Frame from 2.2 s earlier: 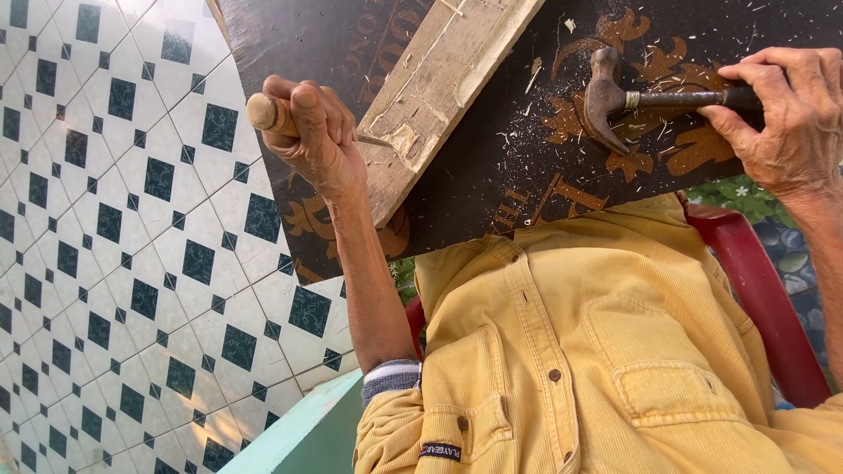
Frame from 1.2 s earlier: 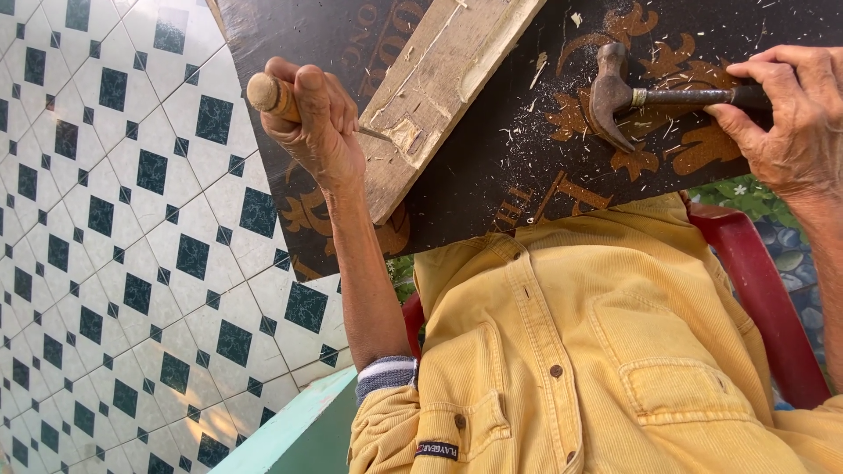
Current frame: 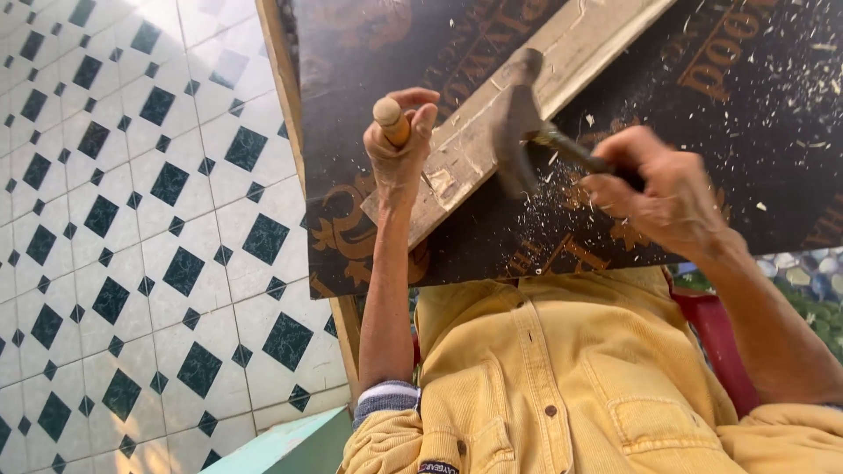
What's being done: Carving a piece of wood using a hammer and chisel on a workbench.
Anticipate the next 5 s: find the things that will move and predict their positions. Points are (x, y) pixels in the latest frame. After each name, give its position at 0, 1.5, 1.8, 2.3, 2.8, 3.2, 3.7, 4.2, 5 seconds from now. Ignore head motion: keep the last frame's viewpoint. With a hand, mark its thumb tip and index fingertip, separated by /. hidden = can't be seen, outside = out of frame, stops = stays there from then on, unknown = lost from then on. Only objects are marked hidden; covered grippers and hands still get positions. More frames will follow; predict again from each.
wood-handled chisel: (402, 140) (408, 133) (408, 130) (398, 141) (395, 138) (345, 190) (332, 174) (347, 156) (362, 141)
claw hammer: (580, 155) (482, 44) (466, 115) (475, 93) (530, 107) (626, 172) (617, 190) stops
left hand: (430, 109)/(430, 105) (436, 107)/(439, 105) (433, 109)/(439, 112) (429, 111)/(431, 108) (424, 119)/(425, 111) (354, 163)/(358, 151) (334, 149)/(333, 131) (361, 128)/(360, 116) (385, 117)/(383, 105)
right hand: (595, 174)/(603, 162) (522, 65)/(505, 42) (485, 110)/(473, 83) (502, 104)/(491, 85) (542, 138)/(528, 118) (632, 193)/(637, 180) (627, 207)/(638, 193) stops

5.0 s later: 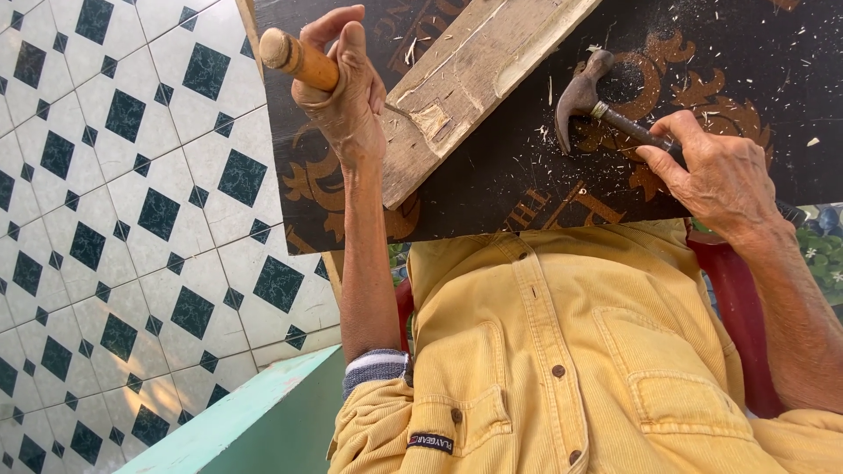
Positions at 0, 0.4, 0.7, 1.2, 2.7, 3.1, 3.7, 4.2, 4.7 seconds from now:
wood-handled chisel: (329, 76) (340, 63) (351, 51) (370, 46) (375, 69) (353, 117) (301, 144) (375, 81) (315, 118)
claw hammer: (639, 133) (640, 133) (640, 120) hidden (497, 5) (693, 96) (704, 113) stops
left hand: (356, 42)/(354, 24) (366, 25)/(362, 14) (377, 12)/(381, 2) (402, 15)/(406, 16) (405, 39)/(406, 33) (377, 76)/(381, 63) (287, 115)/(285, 87) (370, 84)/(367, 69) (339, 103)/(323, 90)
right hand: (645, 154)/(661, 137) (645, 153)/(661, 136) (648, 140)/(658, 123) outside (519, 32)/(526, 20) (696, 126)/(702, 118) (708, 138)/(730, 125) stops

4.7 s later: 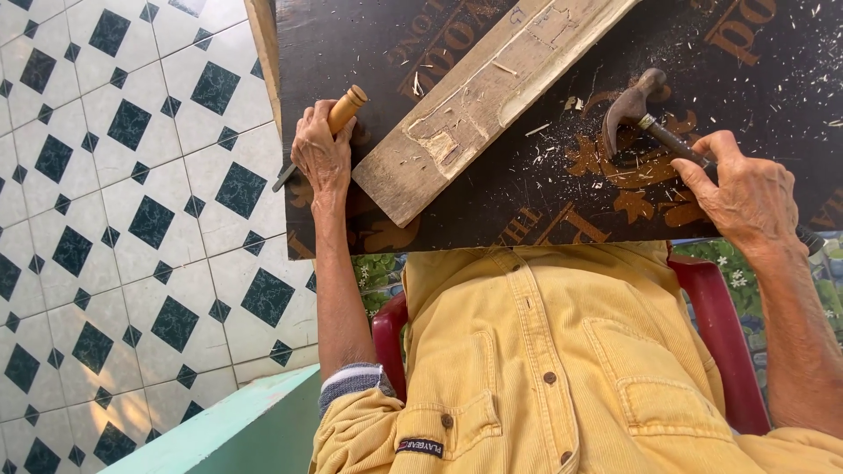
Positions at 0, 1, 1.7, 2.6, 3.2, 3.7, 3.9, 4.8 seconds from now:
claw hammer: (680, 146) (695, 157) (683, 158) stops
right hand: (680, 167)/(705, 154) (637, 126)/(647, 110) (445, 138)/(447, 127) (441, 134)/(452, 129) (432, 119)/(435, 116) (430, 125)/(439, 118) (421, 113)/(436, 114) (465, 62)/(465, 58)

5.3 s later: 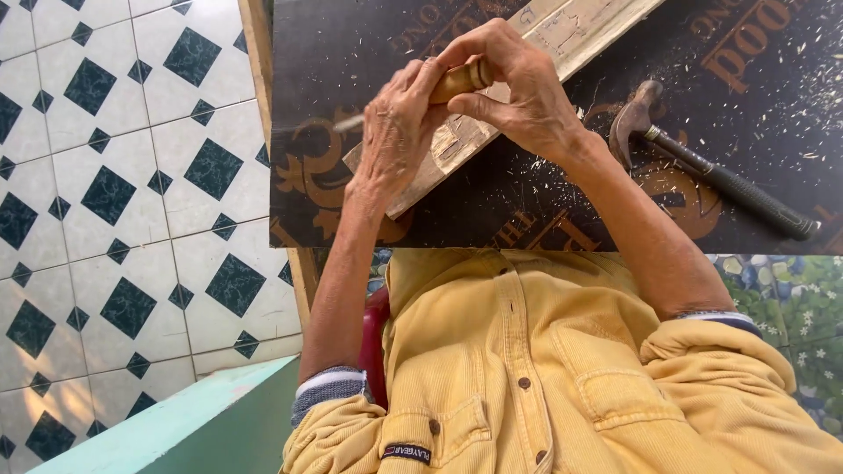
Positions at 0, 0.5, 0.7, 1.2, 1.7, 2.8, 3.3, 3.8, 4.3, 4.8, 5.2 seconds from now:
wood-handled chisel: (428, 92) (465, 73) (458, 85) (441, 95) (444, 89) (469, 161) (519, 164) (537, 124) (540, 102) (515, 101) (515, 98)
left hand: (456, 101)/(444, 57) (461, 107)/(470, 61) (396, 88)/(405, 70) (387, 107)/(394, 98) (390, 108)/(396, 100) (391, 108)/(394, 100) (393, 107)/(395, 101) (408, 118)/(406, 114) (414, 130)/(416, 125) stops
right hand: (448, 99)/(447, 57) (441, 93)/(457, 52) (445, 84)/(457, 48) (440, 91)/(434, 65) (447, 29)/(446, 33) (462, 169)/(446, 174) (537, 164)/(525, 160) (553, 107)/(557, 104) (530, 108)/(553, 80) (492, 105)/(522, 80) (489, 101)/(523, 78)

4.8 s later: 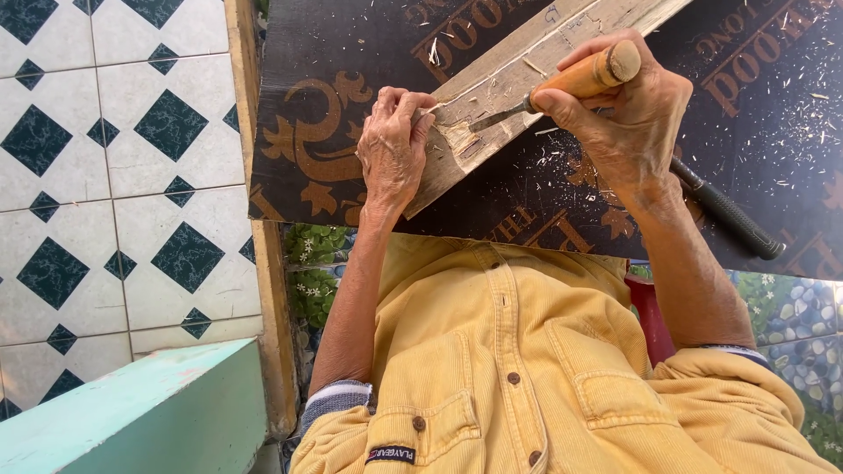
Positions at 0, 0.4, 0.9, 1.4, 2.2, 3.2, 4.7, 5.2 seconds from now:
wood-handled chisel: (560, 91) (560, 88) (499, 116) (494, 84) (447, 105) (448, 79) (456, 90) (474, 103)
claw hammer: (693, 183) (693, 183) (693, 183) (693, 183) (687, 182) (610, 108) (616, 85) (614, 106)
left hand: (429, 112)/(430, 105) (428, 112)/(430, 104) (427, 113)/(430, 104) (475, 140)/(468, 69) (469, 104)/(456, 92) (468, 115)/(478, 99) (491, 110)/(484, 114) (472, 115)/(472, 74)
right hand: (536, 92)/(569, 70) (534, 87)/(571, 68) (465, 120)/(494, 106) (466, 111)/(488, 76) (660, 171)/(682, 167) (594, 97)/(558, 69) (624, 81)/(599, 62) (627, 66)/(600, 9)

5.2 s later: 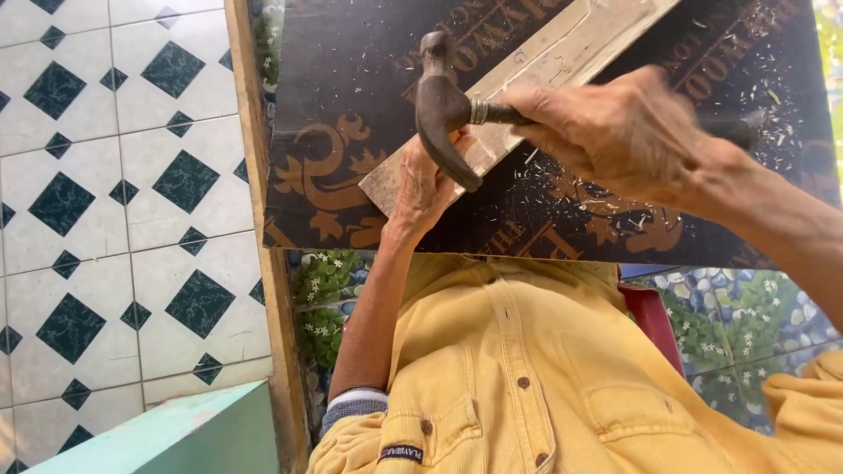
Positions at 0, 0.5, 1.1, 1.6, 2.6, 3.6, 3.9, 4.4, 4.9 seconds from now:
wood-handled chisel: (454, 136) (454, 138) (483, 84) (500, 65) (467, 101) (442, 117) (445, 122) stops
claw hammer: (553, 118) (560, 117) (660, 181) (653, 194) (649, 197) stops
left hand: (454, 146)/(450, 112) (461, 144)/(458, 131) (497, 104)/(472, 56) (517, 77)/(500, 26) (495, 109)/(484, 95) (467, 130)/(444, 101) (473, 136)/(446, 104) stops
right hand: (568, 91)/(537, 51) (534, 133)/(513, 108) (638, 182)/(645, 171) (627, 193)/(640, 182) stops

